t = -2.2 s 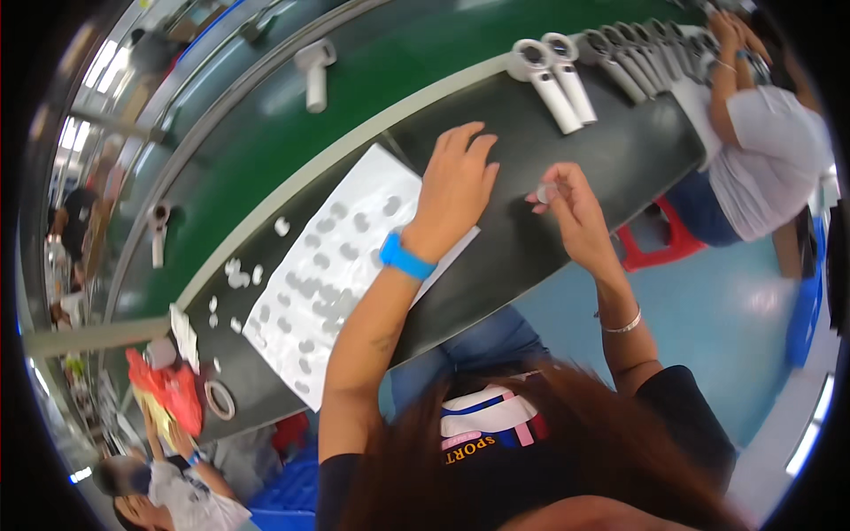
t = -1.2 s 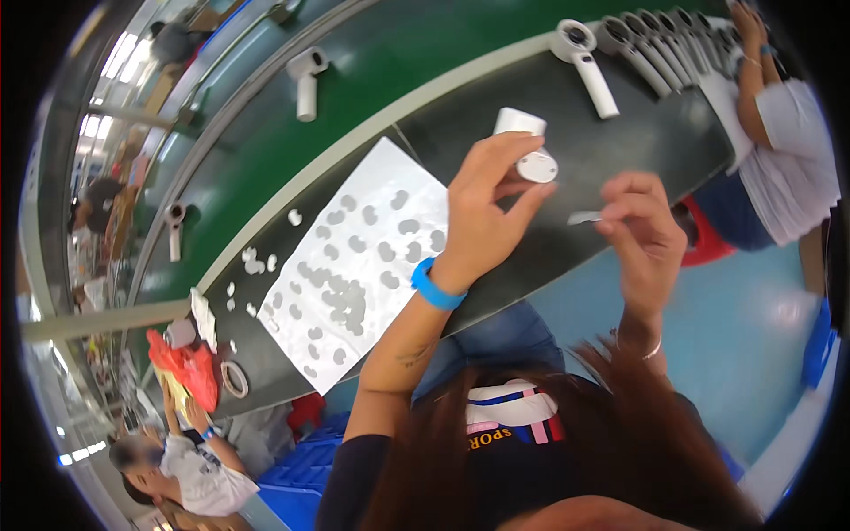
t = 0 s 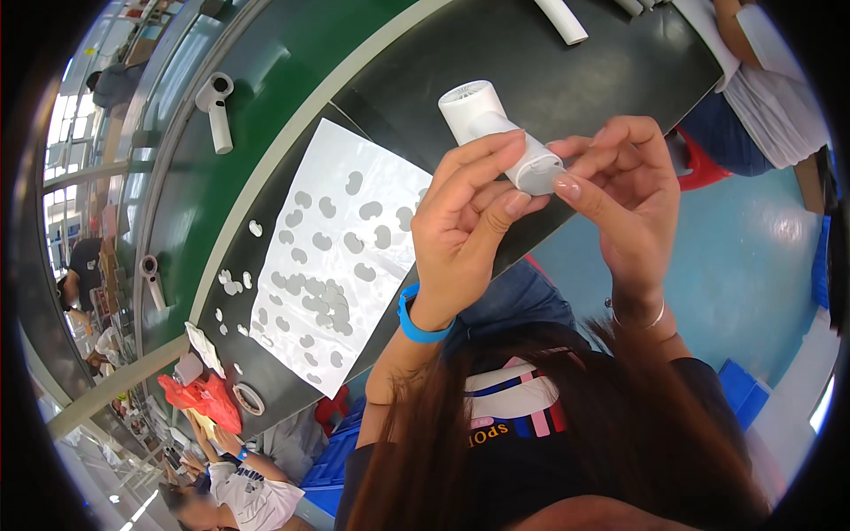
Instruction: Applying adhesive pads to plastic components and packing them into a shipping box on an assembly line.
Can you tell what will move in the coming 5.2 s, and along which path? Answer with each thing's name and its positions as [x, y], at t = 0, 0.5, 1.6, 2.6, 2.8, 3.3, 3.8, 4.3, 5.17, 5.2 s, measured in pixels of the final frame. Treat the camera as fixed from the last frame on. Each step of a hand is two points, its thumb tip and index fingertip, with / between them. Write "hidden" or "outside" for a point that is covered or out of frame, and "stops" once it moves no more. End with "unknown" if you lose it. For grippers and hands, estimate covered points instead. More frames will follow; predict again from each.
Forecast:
white hair dryer housing: [494, 133] [495, 132] [518, 129] [528, 155] [508, 189] [410, 235] [377, 160] outside [232, 85] [232, 85]
gray adhesive pad: [541, 179] [541, 178] [541, 183] [542, 192] [513, 184] [492, 193] [492, 155] hidden hidden hidden
left hand: [521, 195]/[522, 146] [519, 195]/[522, 146] [520, 198]/[524, 153] [519, 207]/[526, 163] [497, 199]/[500, 151] [512, 190]/[524, 170] [397, 139]/[388, 88] [285, 201]/[285, 180] [418, 226]/[381, 187] [419, 224]/[383, 186]
right hand: [566, 182]/[596, 137] [565, 184]/[600, 137] [560, 188]/[603, 146] [569, 184]/[602, 137] [562, 159]/[552, 100] [507, 179]/[486, 155] [495, 141]/[459, 115] outside [445, 184]/[442, 177] [449, 181]/[447, 173]

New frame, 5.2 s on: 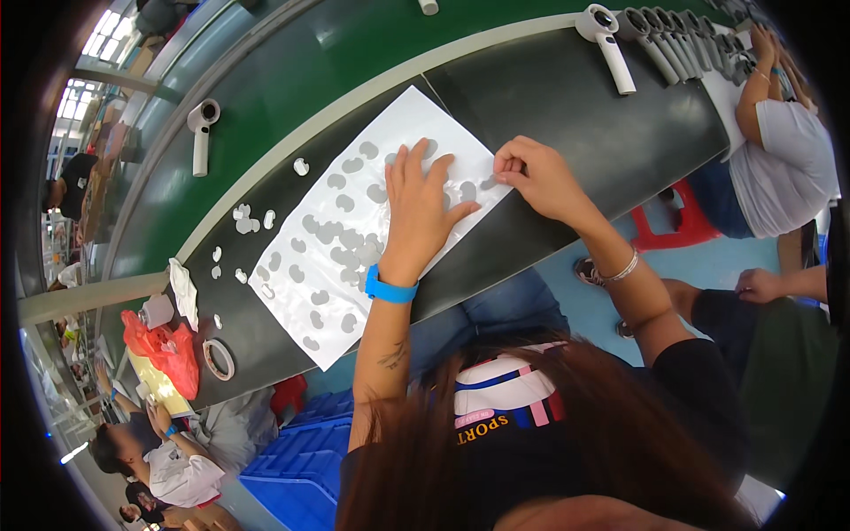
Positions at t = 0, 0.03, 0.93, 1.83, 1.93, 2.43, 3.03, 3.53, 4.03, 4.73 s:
white hair dryer housing: [607, 45] [607, 45] [590, 63] [576, 174] [576, 173] [581, 170] [586, 169] [586, 167] [585, 169] [580, 174]
gray adhesive pad: [490, 182] [496, 180] [665, 194] [635, 209] [633, 207] [631, 199] [632, 197] [630, 197] [626, 200] [629, 206]
left hand: [470, 206]/[450, 160] [473, 204]/[453, 159] [608, 99]/[624, 84] [578, 235]/[583, 178] [577, 235]/[584, 183] [580, 226]/[592, 189] [581, 224]/[594, 191] [584, 225]/[596, 191] [577, 226]/[591, 196] [581, 234]/[582, 199]
right hand: [504, 176]/[504, 168] [509, 173]/[510, 165] [657, 199]/[660, 193] [618, 221]/[639, 184] [617, 221]/[639, 186] [618, 221]/[640, 191] [617, 221]/[640, 196] [615, 221]/[643, 196] [610, 222]/[637, 199] [612, 223]/[639, 204]

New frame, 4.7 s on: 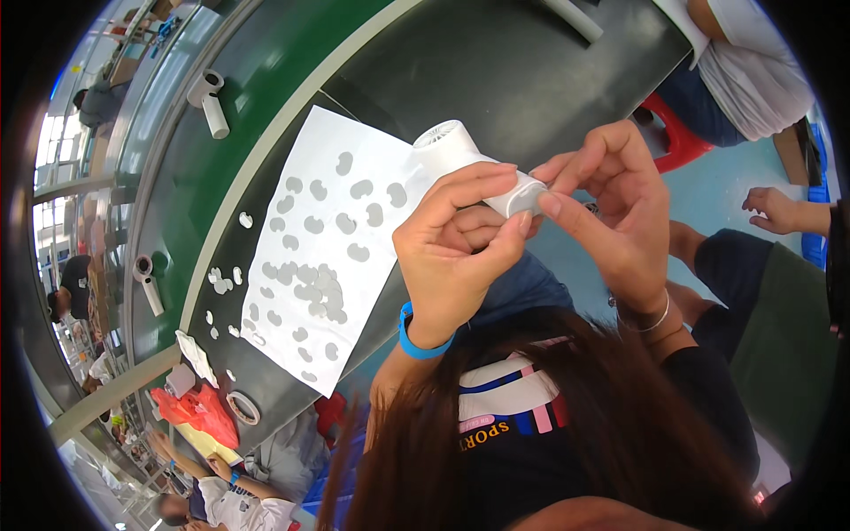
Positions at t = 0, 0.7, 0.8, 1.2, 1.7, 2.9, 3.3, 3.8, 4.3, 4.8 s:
white hair dryer housing: [471, 162] [466, 156] [464, 158] [448, 156] [389, 102] [263, 130] [265, 46] [248, 47] stops
gray adhesive pad: [527, 202] [499, 203] [487, 195] [442, 179] hidden [217, 165] hidden hidden hidden hidden
left hand: [516, 219]/[507, 176] [487, 212]/[483, 175] [476, 205]/[468, 172] [464, 177]/[472, 172] [378, 141]/[385, 131] [183, 174]/[159, 129] [225, 136]/[198, 116] [225, 219]/[193, 208] [498, 116]/[472, 73] [260, 321]/[237, 319]
right hand: [549, 200]/[581, 164] [527, 174]/[517, 125] [489, 191]/[463, 152] [461, 187]/[439, 158] [399, 138]/[353, 119] [242, 155]/[205, 166] [265, 60]/[246, 62] [351, 35]/[318, 11] [529, 36]/outside [407, 81]/[400, 55]

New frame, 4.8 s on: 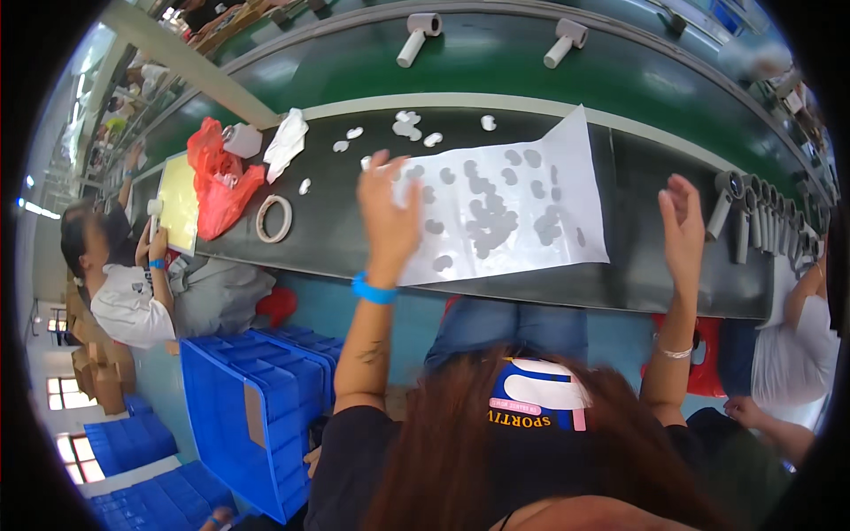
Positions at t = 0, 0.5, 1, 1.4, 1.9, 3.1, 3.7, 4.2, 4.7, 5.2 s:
white paper sheet with gray pads: [494, 212] [494, 212] [494, 212] [484, 216] [521, 219] [492, 226] stops
white-backed adhesive pad: [489, 123] [455, 109] [488, 128] hidden hidden hidden hidden hidden hidden hidden
white-backed adhesive pad: [367, 163] [365, 168] [370, 167] [448, 172] hidden hidden hidden hidden hidden hidden
gray adhesive pad: [340, 146] [340, 146] [340, 146] [340, 146] [340, 146] [340, 146] [342, 147] [339, 146] [309, 186] [300, 187]
white-backed adhesive pad: [355, 133] [355, 133] [355, 133] [355, 133] [355, 133] [355, 133] [355, 133] [355, 133] [349, 138] [479, 170]
left hand: [419, 186]/[407, 163] [361, 174]/[359, 153] [368, 171]/[359, 165] [442, 170]/[442, 164] [498, 165]/[504, 151] [450, 141]/[448, 121] [341, 149]/[336, 145] [342, 149]/[333, 146] [315, 189]/[309, 185] [308, 187]/[301, 186]
right hand: [666, 189]/[669, 173] [479, 130]/[465, 114] [492, 127]/[491, 122] [525, 173]/[528, 172] [620, 218]/[621, 200] [591, 206]/[583, 181] [612, 198]/[602, 172] [377, 126]/[372, 114] [360, 137]/[363, 128] [489, 168]/[484, 165]

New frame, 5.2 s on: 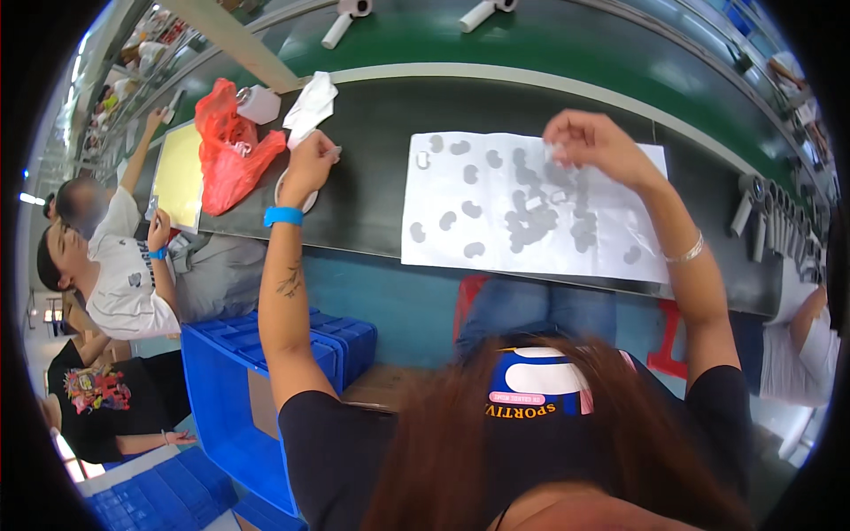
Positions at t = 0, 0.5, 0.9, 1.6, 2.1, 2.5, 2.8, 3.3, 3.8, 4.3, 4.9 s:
white paper sheet with gray pads: [534, 206] [534, 206] [540, 206] [507, 208] [503, 208] [505, 205] [508, 202] [522, 202] [524, 203] [525, 204] [531, 198]
gray adhesive pad: hidden hidden hidden [589, 178] [586, 184] [602, 186] [575, 177] [518, 203] hidden hidden hidden
left hand: [341, 152]/[334, 151] [540, 177]/[550, 162] [494, 158]/[494, 122] [422, 211]/[405, 194] [460, 250]/[421, 180] [449, 241]/[413, 184] [448, 231]/[418, 187] [452, 233]/[428, 189] [450, 235]/[438, 196] [447, 232]/[437, 196] [452, 221]/[447, 187]
right hand: [555, 152]/[549, 147] [660, 197]/[670, 175] [656, 224]/[660, 201] [583, 236]/[575, 207] [584, 222]/[577, 194] [615, 187]/[614, 161] [576, 185]/[581, 137] [523, 199]/[521, 195] [489, 175]/[492, 155] [507, 175]/[499, 167] [469, 251]/[468, 233]

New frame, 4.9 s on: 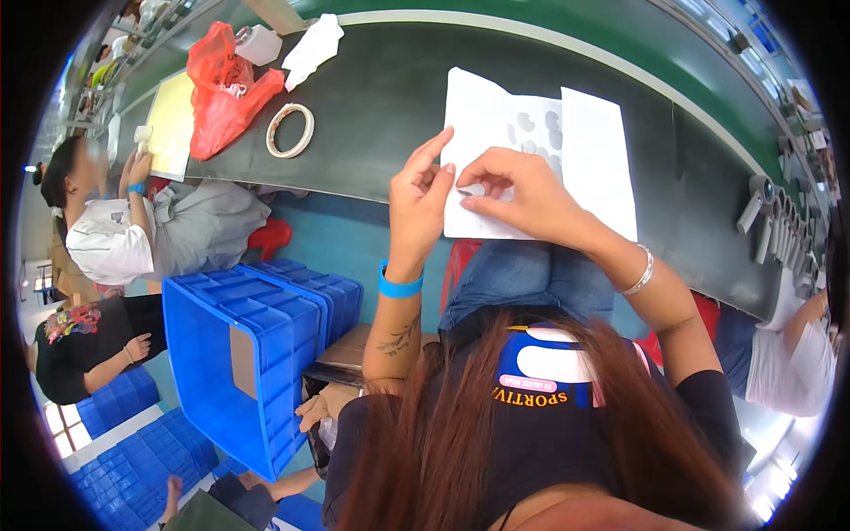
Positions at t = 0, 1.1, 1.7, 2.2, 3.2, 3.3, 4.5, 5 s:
white paper sheet with gray pads: [534, 162] [541, 160] [534, 164] [529, 166] [553, 170] [547, 170] [530, 162] [523, 165]
left hand: [453, 168]/[450, 133] [461, 167]/[456, 128] [459, 173]/[454, 128] [450, 178]/[443, 132] [532, 182]/[543, 164] [527, 178]/[539, 158] [449, 205]/[442, 154] [437, 205]/[429, 159]
right hand: [470, 201]/[470, 182] [508, 190]/[505, 168] [552, 154]/[548, 148] [564, 206]/[565, 156] [666, 196]/[654, 177] [647, 206]/[629, 182] [509, 141]/[504, 127] [512, 134]/[509, 127]

